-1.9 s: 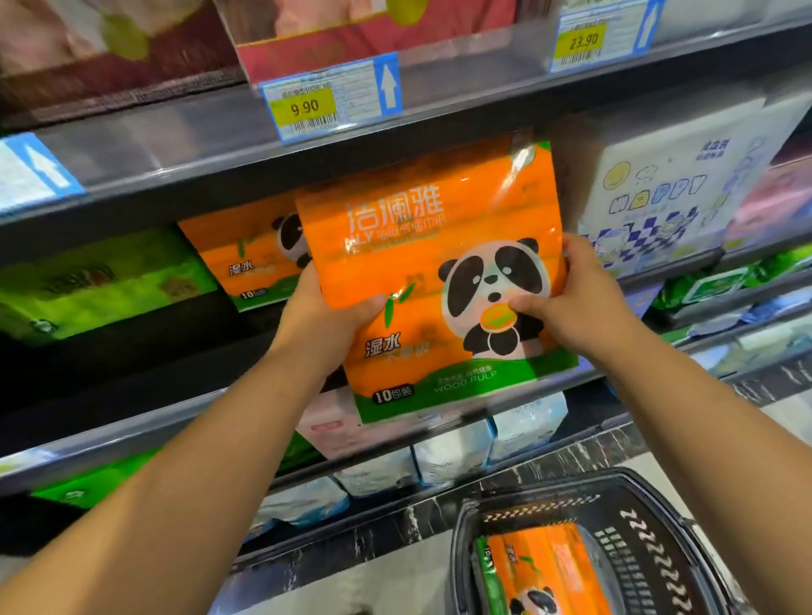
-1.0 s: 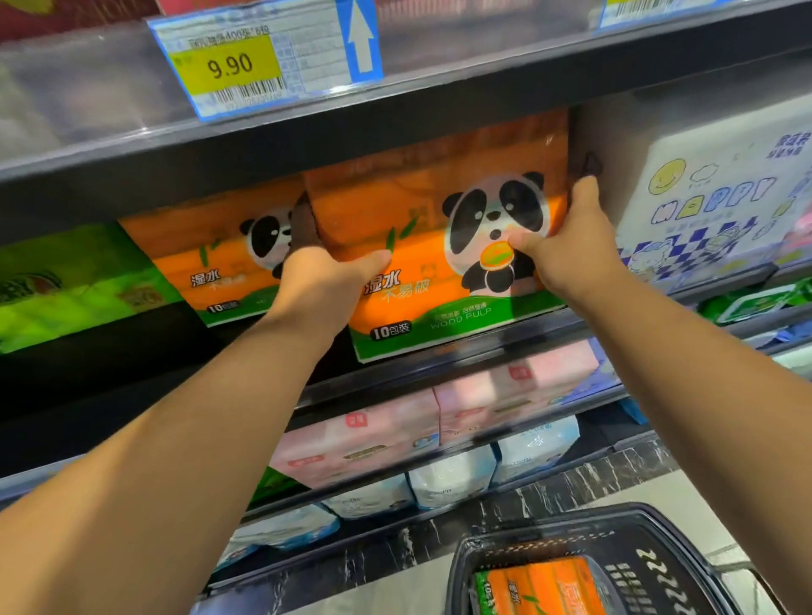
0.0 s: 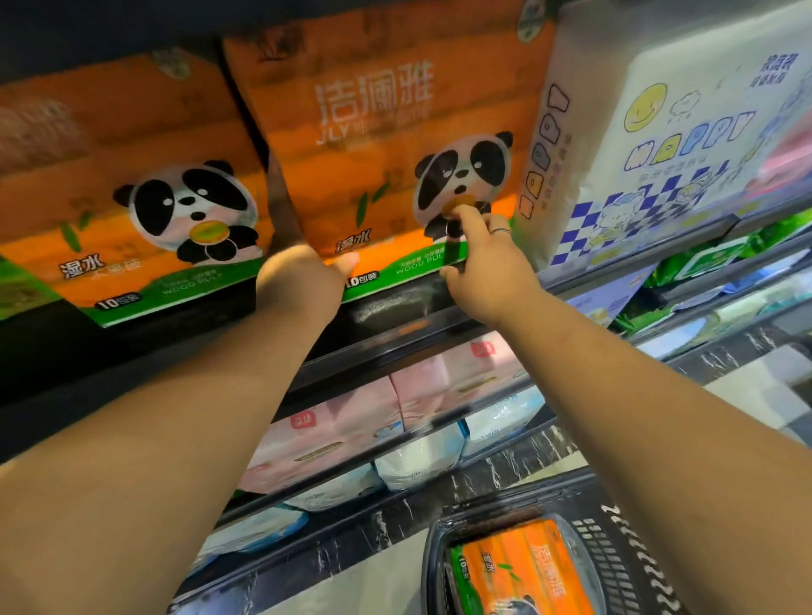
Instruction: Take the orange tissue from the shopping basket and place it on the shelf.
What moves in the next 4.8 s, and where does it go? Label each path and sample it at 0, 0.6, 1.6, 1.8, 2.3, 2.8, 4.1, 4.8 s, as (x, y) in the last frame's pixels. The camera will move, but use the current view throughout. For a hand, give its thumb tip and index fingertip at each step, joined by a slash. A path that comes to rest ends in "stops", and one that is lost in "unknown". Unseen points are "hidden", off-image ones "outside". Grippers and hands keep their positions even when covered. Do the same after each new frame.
orange panda tissue pack: (400, 146) (449, 168) stops
orange panda tissue pack: (520, 573) (520, 573) (520, 573) (520, 573) (539, 604) (542, 609) outside (127, 493)
left hand: (353, 245)/(306, 240) (382, 327)/(344, 251) (507, 600)/(515, 540) (510, 585)/(517, 534) (505, 580)/(504, 530) (507, 586)/(500, 530) outside/(331, 496) outside
right hand: (446, 264)/(450, 209) (443, 296)/(460, 230) outside/(577, 602) outside outside outside outside (247, 523)/(377, 368)

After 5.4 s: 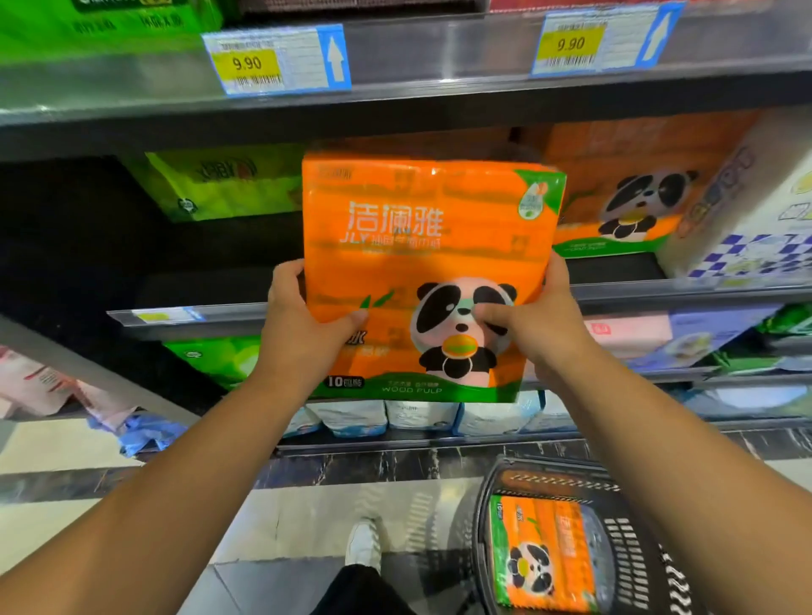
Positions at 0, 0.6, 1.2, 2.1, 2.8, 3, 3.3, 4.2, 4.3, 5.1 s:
orange panda tissue pack: (428, 279) (416, 229) (435, 205) (423, 212) (426, 208) (429, 204) (434, 199) (422, 195) stops
left hand: (367, 307)/(316, 267) (350, 270)/(294, 238) (317, 190)/(306, 199) (378, 204)/(336, 195) (399, 235)/(339, 166) (396, 244)/(341, 178) (395, 248)/(348, 186) (516, 409)/(542, 340) (535, 442)/(569, 375) (548, 535)/(562, 498)
right hand: (478, 306)/(527, 246) (483, 269)/(546, 220) (555, 194)/(550, 192) (467, 216)/(514, 184) (481, 219)/(501, 221) (480, 227)/(501, 220) (467, 246)/(493, 219) (557, 428)/(612, 391) (575, 459)/(637, 432) (559, 560)/(599, 580)

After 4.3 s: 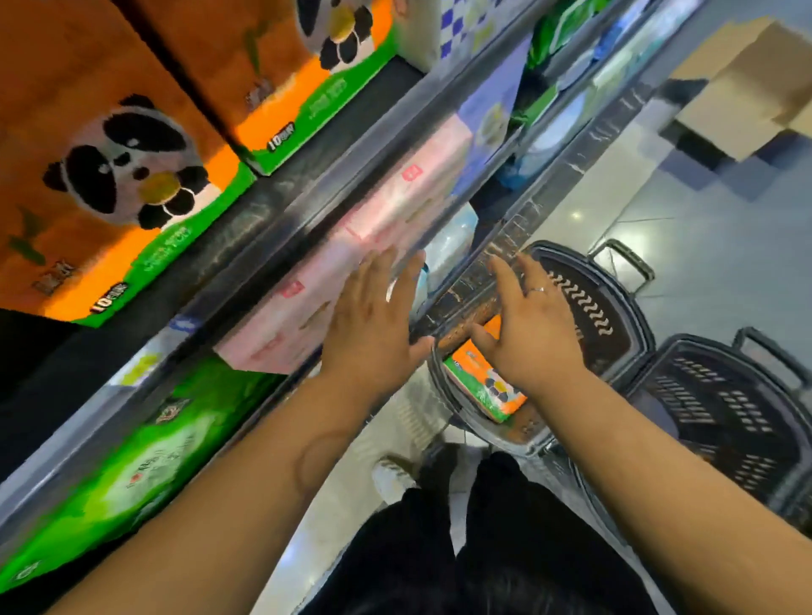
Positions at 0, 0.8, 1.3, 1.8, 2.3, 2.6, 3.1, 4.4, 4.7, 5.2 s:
orange panda tissue pack: (485, 374) (485, 374) (508, 361) (509, 361) (535, 348) (569, 313) (579, 235) (264, 59) outside (234, 96)
left hand: (427, 341)/(408, 255) (499, 358)/(490, 324) (489, 361)/(473, 332) (494, 358)/(475, 332) (513, 343)/(484, 307) (539, 304)/(490, 260) (546, 267)/(459, 228) outside outside (20, 175)/outside
right hand: (469, 323)/(498, 254) (517, 368)/(548, 354) (510, 369)/(545, 383) (515, 367)/(540, 382) (550, 357)/(599, 375) (591, 324)/(641, 329) (636, 236)/(699, 179) outside outside outside

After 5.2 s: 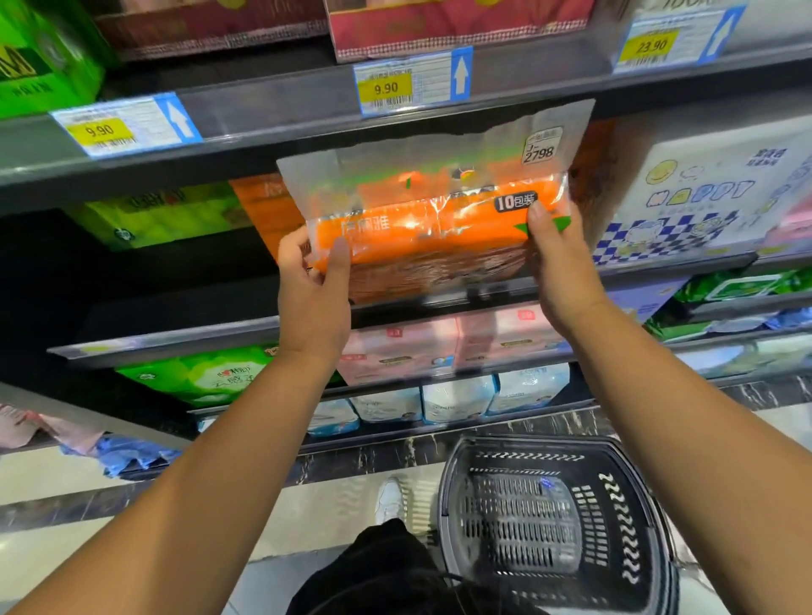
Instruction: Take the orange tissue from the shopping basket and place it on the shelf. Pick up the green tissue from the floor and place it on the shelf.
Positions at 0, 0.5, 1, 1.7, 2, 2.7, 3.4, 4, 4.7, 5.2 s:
orange panda tissue pack: (438, 228) (435, 226) (439, 228) (444, 210) (444, 210) hidden hidden hidden hidden hidden
left hand: (340, 233)/(325, 221) (355, 219)/(324, 197) (363, 228)/(324, 192) (314, 394)/(261, 338) (178, 501)/(98, 453) outside outside unknown
right hand: (528, 196)/(531, 186) (495, 213)/(528, 173) (491, 214)/(535, 174) (386, 362)/(395, 295) (240, 446)/(240, 372) outside outside outside unknown

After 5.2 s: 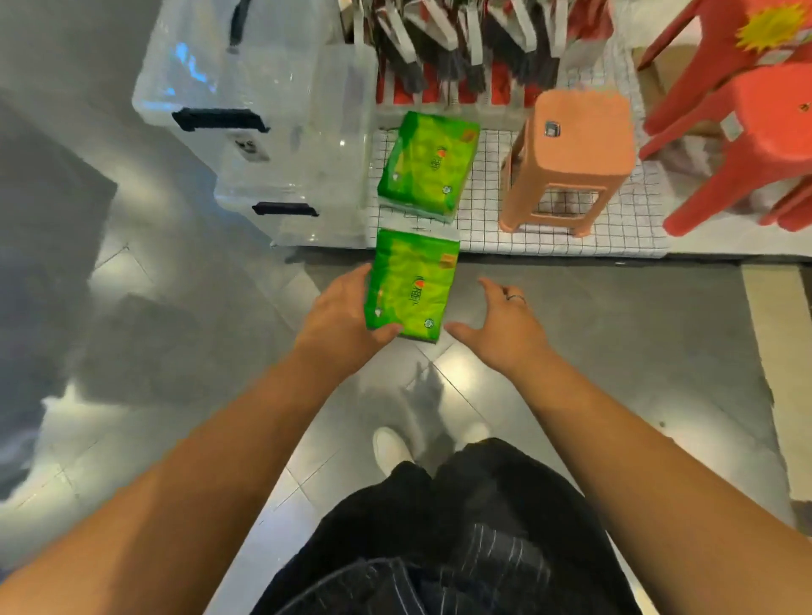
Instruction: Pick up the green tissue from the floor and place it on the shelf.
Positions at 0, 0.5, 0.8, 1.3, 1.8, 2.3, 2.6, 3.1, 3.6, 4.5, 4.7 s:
green tissue pack: (414, 284) (414, 284) (414, 282) (414, 291) (405, 302) (393, 285) (408, 272) (442, 280) (560, 479) outside outside
left hand: (401, 319)/(374, 259) (400, 231)/(381, 206) (405, 237)/(391, 223) (401, 247)/(386, 232) (411, 272)/(422, 241) (402, 244)/(400, 226) (401, 206)/(402, 202) (426, 181)/(441, 188) (634, 404)/(682, 359) unknown
right hand: (445, 318)/(479, 272) (433, 239)/(459, 220) (430, 244)/(449, 228) (427, 253)/(442, 239) (428, 271)/(438, 262) (434, 267)/(456, 259) (466, 247)/(497, 247) (513, 280)/(565, 310) outside unknown

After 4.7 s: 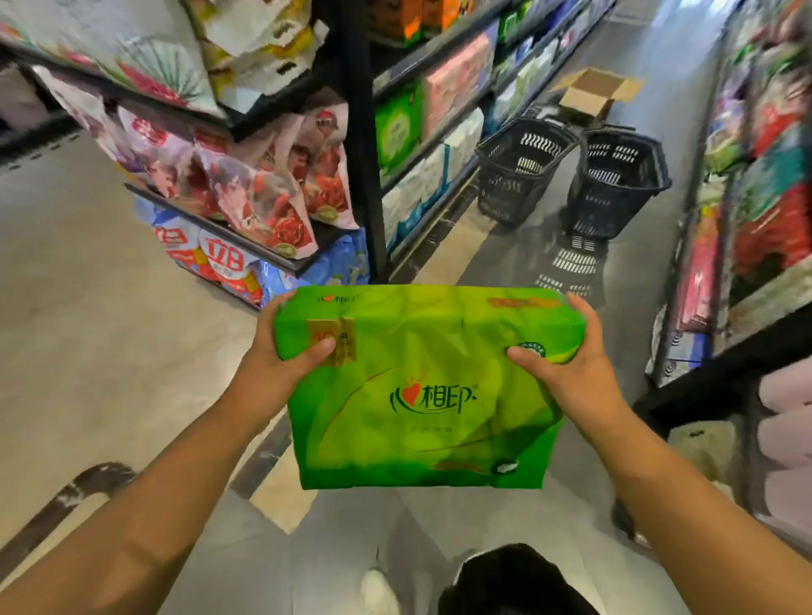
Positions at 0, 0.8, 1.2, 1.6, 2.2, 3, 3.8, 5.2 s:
green tissue pack: (425, 387) (521, 93) (484, 30) outside outside outside (376, 18) (351, 23)
left hand: (343, 332)/(308, 289) (481, 79)/(450, 60) (449, 36)/(427, 0) outside outside outside (382, 44)/(346, 41) (370, 56)/(338, 46)
right hand: (517, 341)/(567, 286) (562, 79)/(584, 42) (524, 21)/outside outside outside outside (401, 31)/(398, 15) (382, 40)/(381, 34)

